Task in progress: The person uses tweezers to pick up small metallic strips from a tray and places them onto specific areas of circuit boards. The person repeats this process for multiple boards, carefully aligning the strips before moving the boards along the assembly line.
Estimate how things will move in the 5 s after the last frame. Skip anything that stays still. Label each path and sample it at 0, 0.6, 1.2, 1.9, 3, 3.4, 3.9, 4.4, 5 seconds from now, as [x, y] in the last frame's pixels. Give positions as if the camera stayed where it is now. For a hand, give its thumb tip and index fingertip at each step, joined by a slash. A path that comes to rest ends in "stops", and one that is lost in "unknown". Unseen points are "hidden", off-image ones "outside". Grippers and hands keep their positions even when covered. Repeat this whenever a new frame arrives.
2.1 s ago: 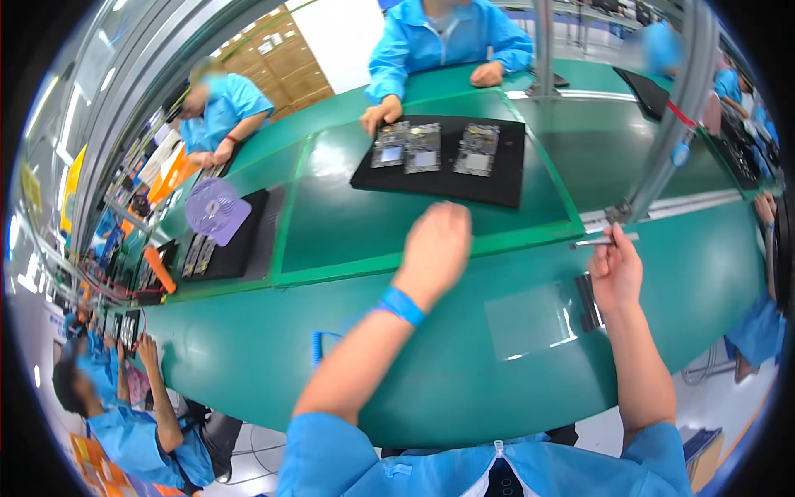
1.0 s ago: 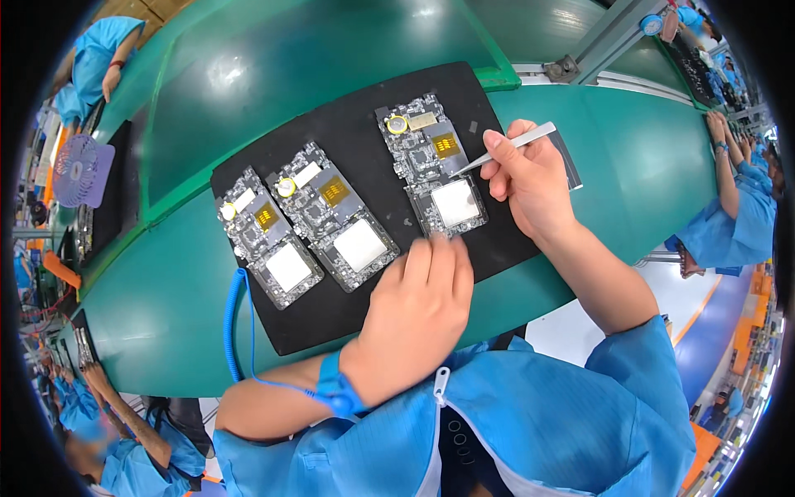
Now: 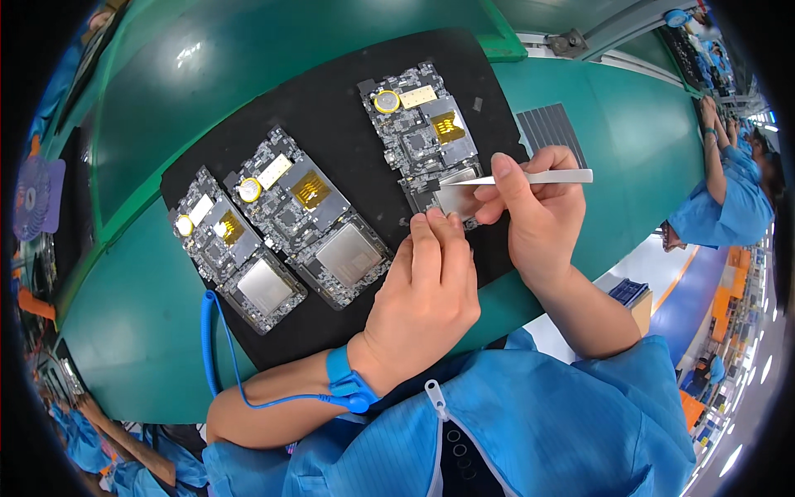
metal tweezers: [519, 179] [515, 171] [519, 177] [510, 197] [585, 147] [585, 150] [599, 148] [384, 178] [384, 197]
small dark adhesive strip: hidden hidden hidden hidden hidden [533, 171] [545, 159] [326, 243] [327, 245]
left hand: [452, 256]/[447, 221] [453, 255]/[449, 219] [448, 258]/[450, 218] [451, 271]/[448, 221] [537, 259]/[554, 214] [532, 246]/[543, 197] [542, 246]/[545, 196] [386, 314]/[347, 271] [388, 310]/[350, 269]
right hand: [504, 157]/[528, 166] [503, 151]/[526, 157] [503, 159]/[529, 161] [480, 188]/[513, 181] [573, 133]/[583, 140] [571, 134]/[583, 140] [596, 131]/[606, 139] [353, 175]/[385, 158] unknown

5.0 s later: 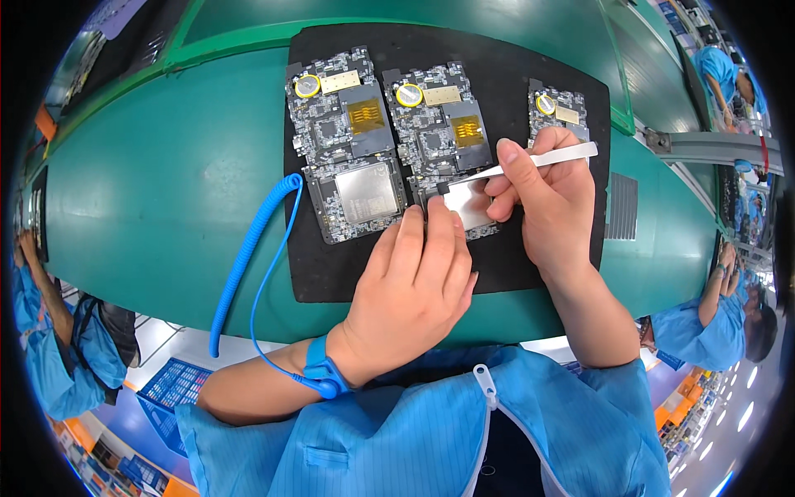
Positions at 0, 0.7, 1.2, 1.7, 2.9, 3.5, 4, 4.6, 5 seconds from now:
metal tweezers: [528, 176] [523, 193] [583, 212] [639, 234] [436, 153] [427, 157] [431, 165] [416, 184] [553, 217]
small dark adhesive strip: hidden hidden hidden [603, 226] [336, 181] [330, 183] [329, 183] [327, 183] hidden
left hand: [455, 277]/[452, 222] [452, 282]/[451, 222] [448, 281]/[447, 216] [578, 297]/[599, 255] [396, 272]/[359, 214] [391, 272]/[361, 213] [393, 283]/[362, 216] [395, 285]/[360, 221] [373, 276]/[343, 218]

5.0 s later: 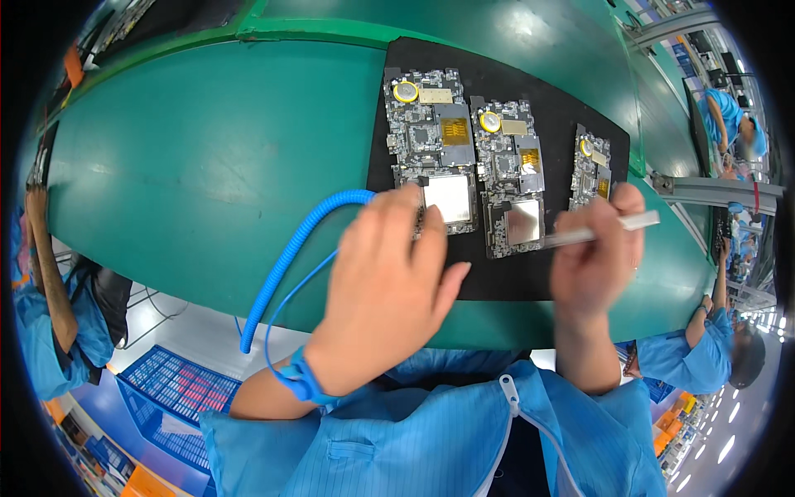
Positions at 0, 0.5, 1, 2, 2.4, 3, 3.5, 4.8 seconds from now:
metal tweezers: [594, 231] [635, 221] [670, 298] [633, 256] [632, 255] [664, 239] [637, 259] [662, 190]
black tray with three circuit boards: [507, 174] [525, 191] [614, 264] [736, 292] [736, 292] [736, 292] [736, 292] hidden
small dark adhesive strip: hidden hidden hidden [602, 248] [601, 248] [644, 218] [607, 252] hidden
left hand: [448, 267]/[437, 211] [368, 154]/[370, 151] [614, 263]/[614, 240] [578, 278]/[598, 254] [579, 280]/[599, 254] [575, 278]/[593, 250] [575, 275]/[592, 252] [575, 280]/[587, 258]
right hand: [600, 205]/[616, 202] [619, 213]/[608, 207] [662, 291]/[661, 291] [633, 241]/[630, 250] [632, 241]/[633, 251] [673, 227]/[665, 233] [637, 246]/[634, 256] [673, 200]/[663, 195]

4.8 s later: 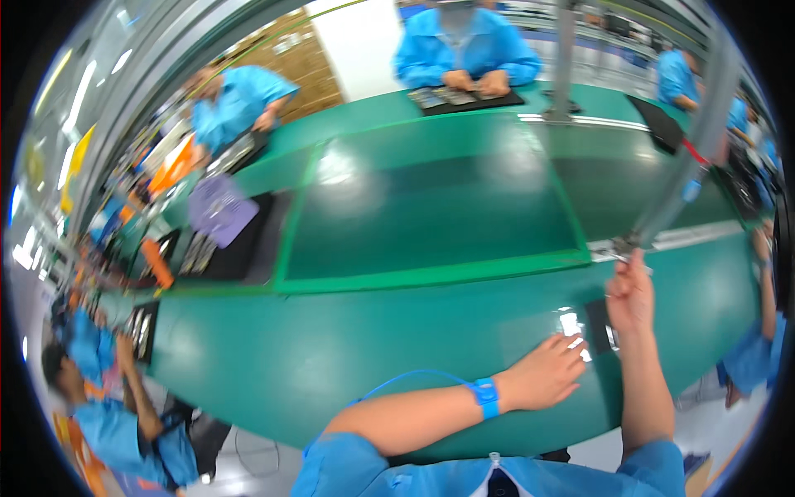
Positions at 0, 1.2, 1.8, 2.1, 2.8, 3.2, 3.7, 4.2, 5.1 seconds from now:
metal tweezers: [625, 255] [623, 256] [638, 254] [636, 256] [569, 306] [547, 305] [548, 316] [548, 315] [545, 341]
black tray with three circuit boards: [466, 98] [466, 98] [466, 98] [472, 155] [457, 332] stops
small dark adhesive strip: hidden hidden hidden hidden [528, 323] [503, 329] [502, 335] stops
left hand: [573, 387]/[577, 364] [580, 383]/[582, 361] [452, 241]/[446, 220] [430, 213]/[428, 197] [382, 437]/[383, 425] [509, 375]/[512, 352] [513, 373]/[510, 354] [507, 373]/[512, 352] [506, 387]/[511, 358]
right hand: [639, 253]/[629, 257] [636, 252]/[626, 256] [650, 243]/[642, 251] [647, 244]/[639, 250] [569, 289]/[575, 299] [537, 295]/[552, 293] [537, 307]/[554, 306] [537, 308]/[554, 305] [526, 338]/[545, 334]

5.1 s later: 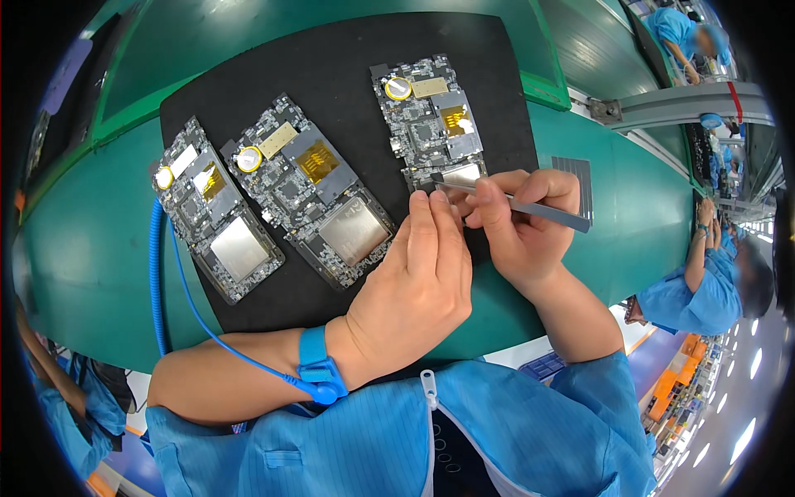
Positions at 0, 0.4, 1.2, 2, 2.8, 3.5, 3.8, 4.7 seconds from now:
metal tweezers: [512, 204] [602, 202] [598, 163] [503, 148] [388, 160] [410, 193] [405, 223] [602, 159]
small dark adhesive strip: hidden hidden [547, 158] [429, 181] [328, 225] [321, 232] [319, 234] hidden
left hand: [435, 263]/[446, 216] [481, 282]/[498, 232] [551, 251]/[554, 198] [463, 298]/[459, 238] [388, 303]/[362, 252] [390, 307]/[365, 253] [393, 307]/[364, 252] [550, 257]/[564, 208]
right hand: [477, 189]/[513, 193] [607, 188]/[614, 195] [594, 148]/[598, 156] [505, 122]/[512, 129] [358, 147]/[388, 142] [381, 189]/[422, 165] [364, 229]/[402, 214] [606, 144]/[609, 150]

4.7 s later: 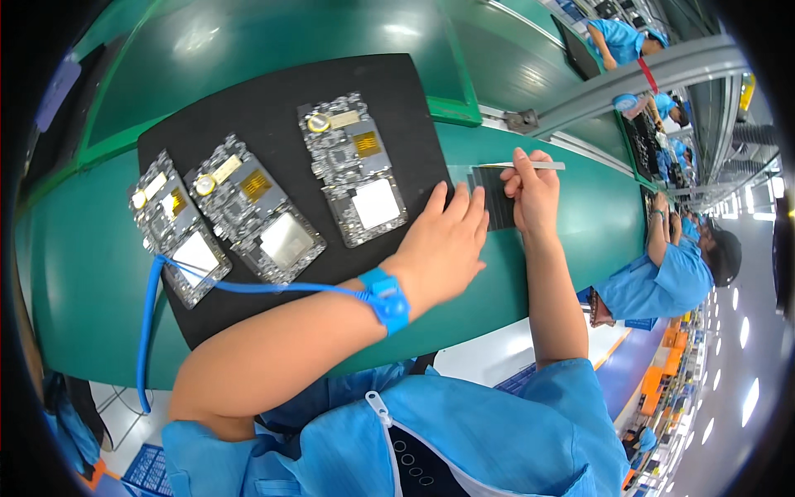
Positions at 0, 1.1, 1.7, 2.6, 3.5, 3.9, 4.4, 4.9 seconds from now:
metal tweezers: [519, 165] [519, 172] [459, 144] [221, 211] [221, 212] [223, 220] [219, 243] [364, 184]
small dark adhesive strip: [472, 170] [472, 178] [405, 157] [195, 254] hidden hidden [182, 263] hidden
left hand: [476, 259]/[482, 213] [481, 252]/[482, 209] [408, 302]/[393, 261] [261, 310]/[219, 279] [258, 312]/[217, 281] [257, 326]/[214, 280] [260, 326]/[209, 279] [193, 318]/[158, 278]
right hand: [520, 150]/[526, 156] [513, 157]/[525, 165] [461, 119]/[468, 140] [197, 205]/[227, 190] [198, 209]/[225, 195] [200, 219]/[227, 203] [195, 252]/[213, 233] [355, 163]/[355, 154]

